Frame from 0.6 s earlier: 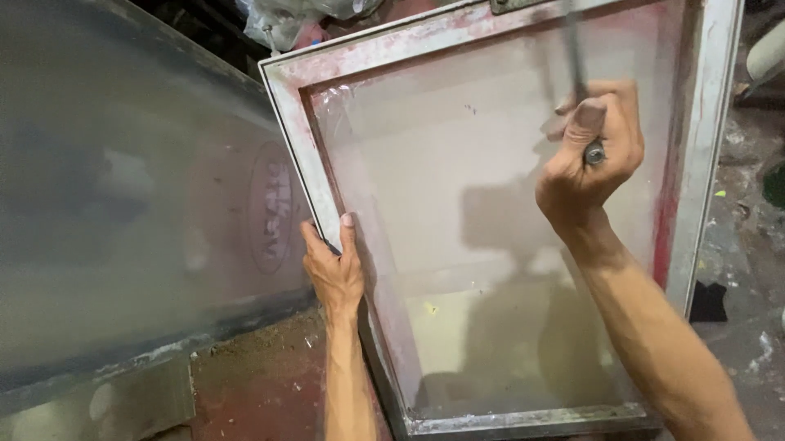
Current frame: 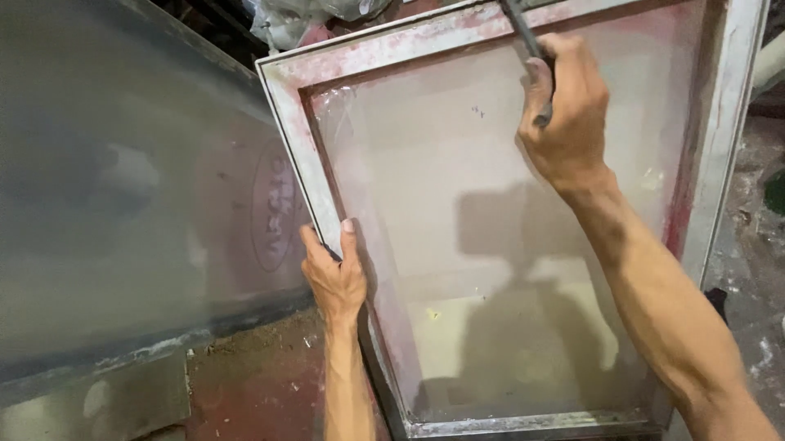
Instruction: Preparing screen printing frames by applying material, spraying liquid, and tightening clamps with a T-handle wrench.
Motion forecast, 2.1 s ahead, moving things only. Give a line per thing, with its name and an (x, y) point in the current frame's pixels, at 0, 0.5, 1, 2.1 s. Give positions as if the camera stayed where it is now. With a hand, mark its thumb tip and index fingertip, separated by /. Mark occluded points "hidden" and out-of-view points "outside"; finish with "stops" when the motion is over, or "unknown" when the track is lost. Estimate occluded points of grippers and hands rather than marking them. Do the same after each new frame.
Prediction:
metal T-handle wrench: (536, 59) (560, 52) (580, 56) hidden
aluminum screen printing frame: (509, 223) (504, 226) (495, 226) (432, 157)
left hand: (345, 224)/(332, 241) (341, 229)/(329, 247) (339, 233)/(326, 248) (226, 207)/(196, 222)
right hand: (538, 61)/(534, 57) (554, 57)/(554, 30) (575, 56)/(565, 38) (700, 204)/(722, 206)

